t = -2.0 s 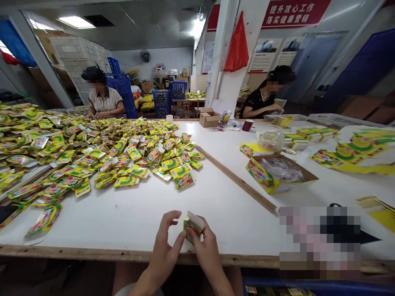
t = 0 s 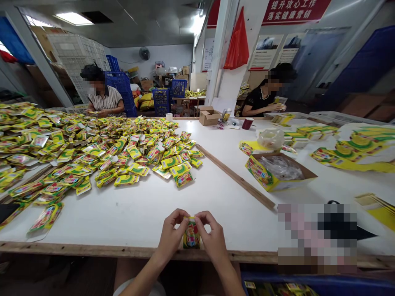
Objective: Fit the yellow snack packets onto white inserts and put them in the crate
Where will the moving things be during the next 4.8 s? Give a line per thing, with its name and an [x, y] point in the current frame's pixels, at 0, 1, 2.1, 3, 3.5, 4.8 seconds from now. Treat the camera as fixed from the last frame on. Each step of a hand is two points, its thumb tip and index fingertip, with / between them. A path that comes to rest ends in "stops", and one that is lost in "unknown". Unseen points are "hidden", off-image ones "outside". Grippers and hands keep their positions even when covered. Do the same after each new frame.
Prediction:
yellow snack packet: [126, 179] [127, 176] [175, 232] [178, 231] hidden hidden
yellow snack packet: [183, 179] [183, 179] [183, 179] [183, 179] [185, 180] [180, 232]
yellow snack packet: [180, 169] [180, 169] [180, 169] [180, 169] [181, 170] [180, 189]
left hand: [190, 218]/[190, 220] [136, 180]/[135, 178] [176, 222]/[179, 218] [176, 219]/[180, 217] [183, 184]/[182, 174] [179, 220]/[182, 222]

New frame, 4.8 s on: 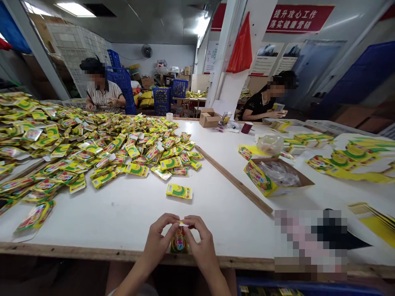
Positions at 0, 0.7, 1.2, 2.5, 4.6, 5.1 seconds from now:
yellow snack packet: [180, 192] [180, 192] [183, 194] [180, 237] hidden hidden
bunch of yellow snack packets: [149, 162] [149, 162] [149, 162] [149, 162] [138, 166] [141, 169]
left hand: [177, 225]/[181, 226] [179, 230]/[183, 229] [184, 198]/[186, 185] [179, 223]/[181, 221] [94, 179]/[87, 174] unknown

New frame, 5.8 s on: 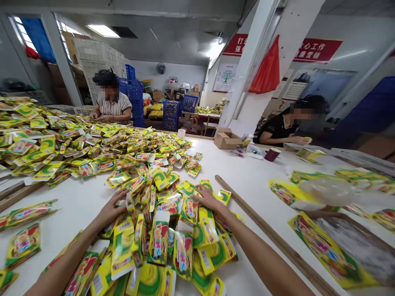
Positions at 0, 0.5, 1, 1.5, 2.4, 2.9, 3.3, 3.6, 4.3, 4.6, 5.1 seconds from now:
bunch of yellow snack packets: [164, 238] outside outside outside stops
yellow snack packet: [183, 250] outside outside outside outside outside outside outside hidden hidden hidden
yellow snack packet: [139, 239] outside outside outside outside outside outside outside outside outside outside
yellow snack packet: [159, 238] outside outside stops
yellow snack packet: [151, 281] outside hidden hidden hidden hidden hidden hidden hidden hidden hidden
left hand: [128, 203]/[130, 191] [148, 230]/[149, 210] [128, 277]/[126, 251] outside outside outside outside outside outside outside outside
right hand: [191, 196]/[191, 191] [226, 234]/[223, 225] outside outside outside outside outside outside unknown

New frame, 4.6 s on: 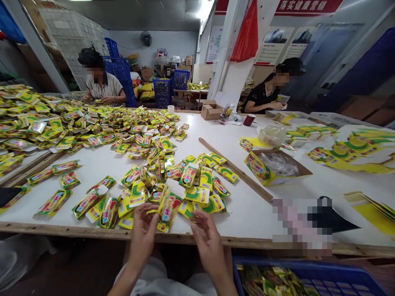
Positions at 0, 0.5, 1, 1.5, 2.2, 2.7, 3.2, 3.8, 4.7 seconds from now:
yellow snack packet: [170, 204] [185, 218] [184, 218] [184, 220] [266, 256] hidden hidden hidden hidden
yellow snack packet: [168, 194] [168, 194] [168, 194] [168, 194] [169, 194] [190, 220] [188, 222] [187, 220] [212, 228]
left hand: [156, 213]/[150, 206] [181, 217]/[185, 207] [180, 214]/[183, 207] [182, 212]/[185, 209] [169, 195]/[170, 184] [185, 217]/[185, 208] [182, 217]/[186, 211] [185, 210]/[187, 208] [181, 214]/[184, 207]
right hand: [196, 223]/[196, 213] [194, 219]/[191, 208] [192, 213]/[189, 208] [189, 211]/[187, 210] [265, 245]/[264, 243] [197, 222]/[197, 213] [196, 216]/[191, 212] [192, 210]/[190, 210] [222, 223]/[218, 221]

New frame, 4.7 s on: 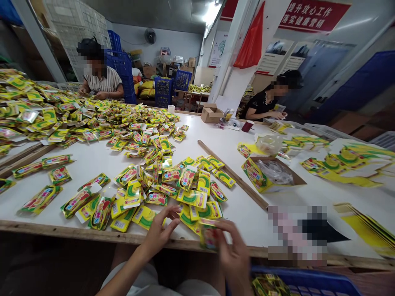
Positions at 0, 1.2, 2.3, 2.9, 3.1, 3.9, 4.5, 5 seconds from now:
yellow snack packet: [192, 198] [181, 220] [175, 222] [249, 268] hidden hidden hidden hidden
yellow snack packet: [146, 218] [146, 218] [146, 218] [151, 220] [152, 219] [169, 217] [166, 221] [166, 222]
left hand: [178, 217]/[181, 210] [174, 222]/[177, 206] [173, 211]/[175, 210] [151, 224]/[163, 217] [150, 227]/[164, 213] [166, 217]/[169, 206] [167, 213]/[169, 210] [168, 210]/[169, 208]
right hand: [220, 229]/[216, 227] [190, 220]/[191, 210] [182, 210]/[180, 211] [245, 246]/[243, 246] [230, 247]/[227, 246] [179, 213]/[175, 209] [175, 214]/[173, 212] [175, 210]/[173, 210]

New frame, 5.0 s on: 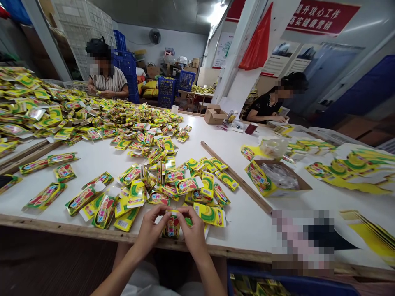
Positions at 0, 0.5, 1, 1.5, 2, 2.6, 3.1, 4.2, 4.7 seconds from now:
yellow snack packet: [210, 215] [210, 215] [210, 215] [188, 217] [182, 225] [179, 224] [178, 225] [269, 286] hidden
yellow snack packet: [192, 221] [192, 221] [192, 221] hidden hidden hidden hidden [191, 219] [191, 232]
left hand: [171, 212]/[173, 210] [170, 217]/[174, 213] [172, 219]/[176, 217] [183, 226]/[188, 213] [180, 224]/[182, 220] [176, 215]/[177, 210] [177, 215]/[178, 211] [184, 229]/[193, 216] [187, 234]/[191, 217]
right hand: [179, 212]/[177, 212] [178, 217]/[176, 215] [242, 235]/[240, 235] [202, 225]/[195, 219] [188, 221]/[188, 210] [185, 214]/[183, 209] [183, 214]/[181, 214] [262, 261]/[261, 259] [202, 228]/[201, 225]

